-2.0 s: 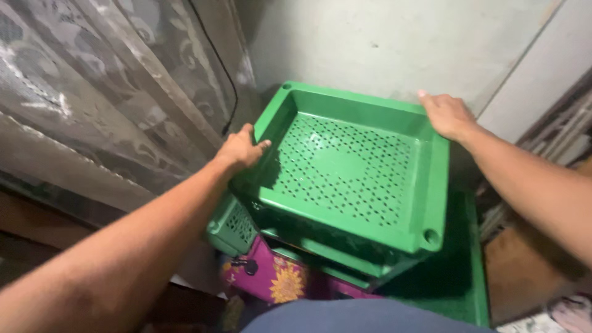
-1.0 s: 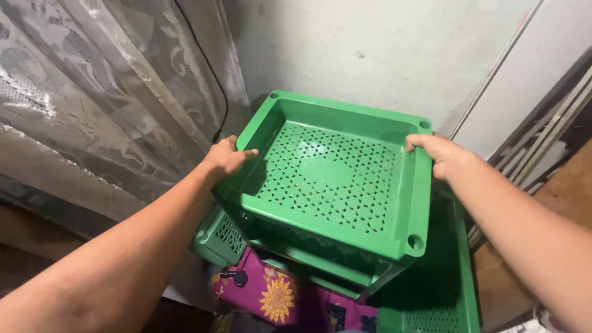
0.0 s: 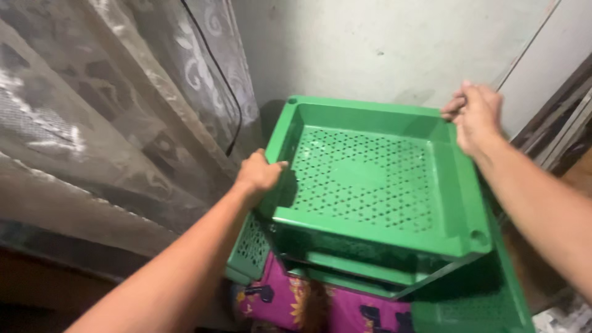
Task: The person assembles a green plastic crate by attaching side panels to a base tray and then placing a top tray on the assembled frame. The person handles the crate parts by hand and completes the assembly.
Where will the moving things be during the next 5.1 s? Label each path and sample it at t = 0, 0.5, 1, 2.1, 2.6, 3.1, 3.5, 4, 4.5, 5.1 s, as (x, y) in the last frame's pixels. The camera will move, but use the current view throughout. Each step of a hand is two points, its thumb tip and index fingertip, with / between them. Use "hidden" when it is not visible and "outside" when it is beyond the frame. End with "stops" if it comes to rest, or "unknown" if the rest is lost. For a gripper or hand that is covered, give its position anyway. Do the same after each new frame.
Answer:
green perforated tray: (363, 174) (356, 166) (349, 169) (361, 157) (351, 161) (359, 167) (363, 154) (349, 171) (365, 147) (368, 163)
left hand: (285, 159)/(271, 153) (277, 163)/(261, 156) (276, 166)/(270, 167) (284, 153)/(270, 155) (272, 151)/(274, 153) (296, 125)/(291, 129) (299, 109)/(303, 115) (290, 113)/(290, 119) (293, 144)/(267, 125) (285, 168)/(268, 154)
right hand: (469, 71)/(462, 81) (477, 127)/(481, 148) (428, 186)/(449, 189) (445, 191)/(438, 195) (424, 129)/(416, 142) (433, 150)/(429, 159) (434, 132)/(432, 144) (424, 132)/(422, 139) (445, 115)/(444, 119) (454, 150)/(450, 151)

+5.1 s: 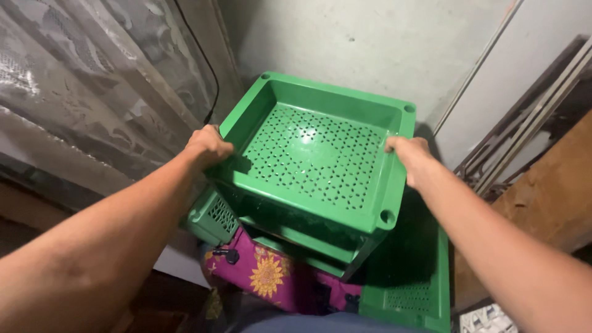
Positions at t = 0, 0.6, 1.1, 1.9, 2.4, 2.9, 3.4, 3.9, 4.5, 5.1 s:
light green lattice side panel: (217, 216) (217, 216) (217, 216) (217, 216) (217, 216) (217, 216) (217, 216) (217, 216) (224, 210) (203, 210)
left hand: (233, 148)/(223, 135) (244, 134)/(234, 118) (237, 126)/(229, 109) (231, 193)/(221, 144) (238, 278)/(232, 228) (239, 207)/(223, 160) (219, 199)/(204, 151) (201, 238)/(191, 232) (218, 225)/(206, 225) (191, 214)/(188, 207)
right hand: (387, 147)/(388, 148) (370, 137)/(392, 117) (274, 209)/(275, 186) (365, 242)/(380, 194) (354, 259)/(373, 218) (366, 285)/(389, 243) (367, 239)/(399, 200) (371, 245)/(404, 208) (312, 237)/(333, 199) (206, 252)/(206, 224)

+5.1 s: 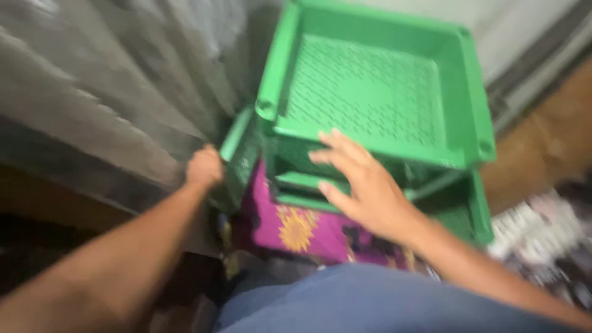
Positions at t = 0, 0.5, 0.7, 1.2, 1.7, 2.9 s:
light green lattice side panel: (240, 157) (198, 193) (177, 244) (138, 317) (314, 223) (399, 60)
left hand: (217, 165)/(210, 158) (165, 163)/(155, 166) (123, 196)/(131, 194) (153, 272)/(162, 262) (213, 260)/(223, 241) (287, 155)/(268, 118)
right hand: (322, 190)/(313, 159) (277, 203)/(276, 198) (263, 197)/(257, 204) (274, 229)/(259, 214) (391, 275)/(376, 243) (446, 82)/(421, 48)

